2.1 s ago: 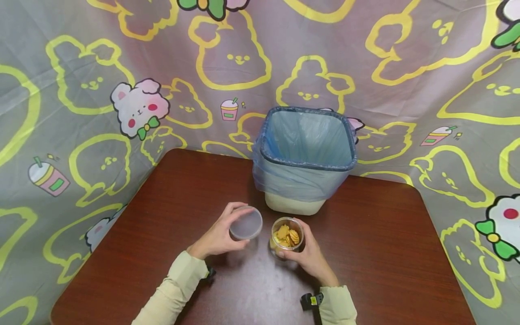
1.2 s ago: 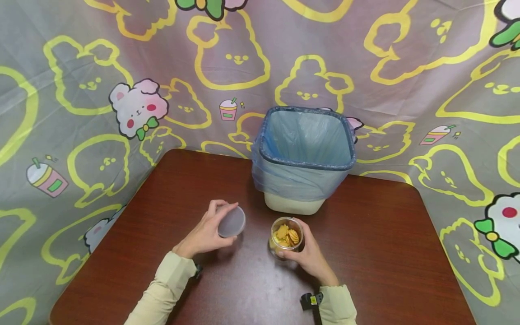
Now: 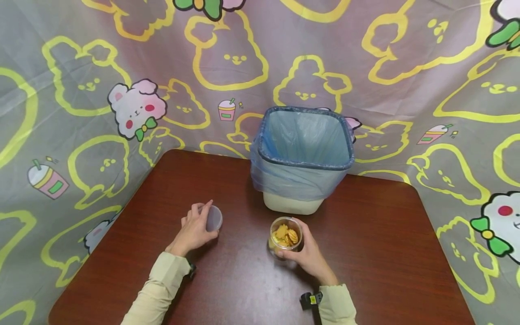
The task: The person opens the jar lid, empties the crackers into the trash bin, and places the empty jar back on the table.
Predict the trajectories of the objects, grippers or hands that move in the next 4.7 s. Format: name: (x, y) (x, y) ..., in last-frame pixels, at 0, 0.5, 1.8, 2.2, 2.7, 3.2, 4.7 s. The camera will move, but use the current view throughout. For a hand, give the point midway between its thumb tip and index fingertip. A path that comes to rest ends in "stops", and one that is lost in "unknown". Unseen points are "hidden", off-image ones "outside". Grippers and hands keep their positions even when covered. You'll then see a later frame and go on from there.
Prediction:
left hand: (214, 217) (210, 216) (208, 221) (208, 221) (208, 221) (216, 211) (249, 154)

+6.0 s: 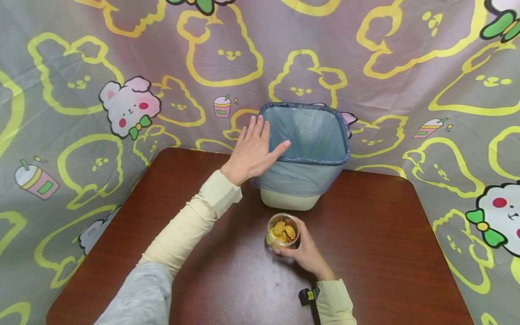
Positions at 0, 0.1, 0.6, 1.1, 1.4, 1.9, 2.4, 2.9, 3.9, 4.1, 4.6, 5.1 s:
clear plastic jar: (282, 233) (282, 233) (282, 233) (282, 233) (282, 233) (282, 234) (283, 234) (289, 230) (303, 220) (307, 217) (319, 210) (334, 202)
round golden crackers: (282, 232) (282, 232) (282, 232) (282, 232) (282, 233) (282, 233) (283, 233) (288, 230) (299, 221) (303, 219) (313, 212) (327, 204)
right hand: (282, 234) (282, 234) (282, 234) (282, 235) (281, 235) (281, 237) (282, 236) (288, 230) (302, 219) (307, 217) (320, 210) (334, 202)

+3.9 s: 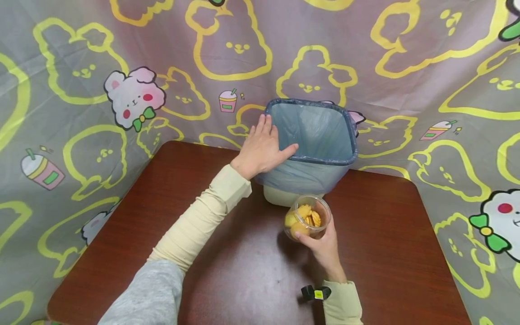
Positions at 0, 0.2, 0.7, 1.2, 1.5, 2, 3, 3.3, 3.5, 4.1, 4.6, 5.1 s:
clear plastic jar: (307, 218) (312, 216) (325, 210) (340, 202) (352, 194) (367, 182) (380, 160) (380, 156) (379, 154) (377, 150) (374, 149) (370, 148)
round golden crackers: (303, 219) (307, 218) (318, 212) (333, 204) (344, 197) (358, 186) (377, 168) (378, 164) (379, 162) (380, 157) (381, 158) (373, 153)
right hand: (306, 218) (311, 216) (325, 210) (340, 202) (351, 194) (366, 183) (380, 160) (382, 156) (385, 157) (383, 149) (385, 154) (379, 150)

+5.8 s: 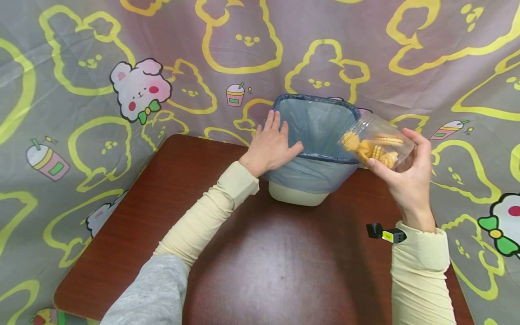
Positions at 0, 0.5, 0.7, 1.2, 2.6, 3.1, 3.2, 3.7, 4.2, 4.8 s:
clear plastic jar: (378, 144) (375, 142) (371, 142) (365, 142) (360, 141) (359, 141) (359, 142) (359, 142) (362, 142) (364, 140)
round golden crackers: (374, 149) (370, 148) (368, 148) (363, 147) (358, 146) stops
right hand: (387, 147) (385, 145) (382, 144) (377, 144) (371, 147) (369, 148) (368, 148) (366, 150) (369, 147) (374, 140)

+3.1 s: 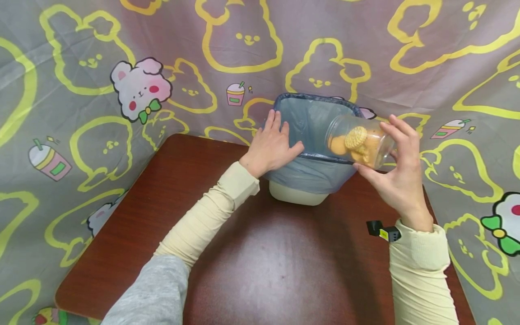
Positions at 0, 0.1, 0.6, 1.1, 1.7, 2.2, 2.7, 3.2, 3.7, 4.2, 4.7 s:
right hand: (369, 147) (369, 147) (367, 149) (370, 146) (375, 139) (378, 134) (381, 132) (382, 133) (381, 134) stops

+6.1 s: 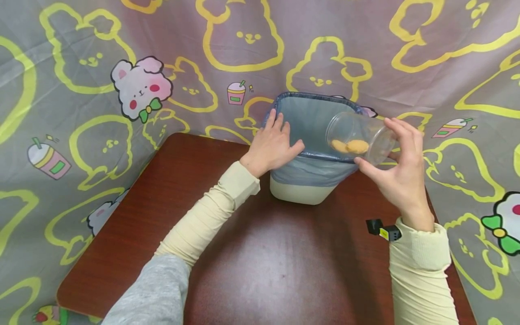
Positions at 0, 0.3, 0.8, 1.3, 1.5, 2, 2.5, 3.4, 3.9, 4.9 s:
right hand: (373, 143) (373, 142) (372, 142) (370, 142) (369, 142) (365, 144) (359, 147) stops

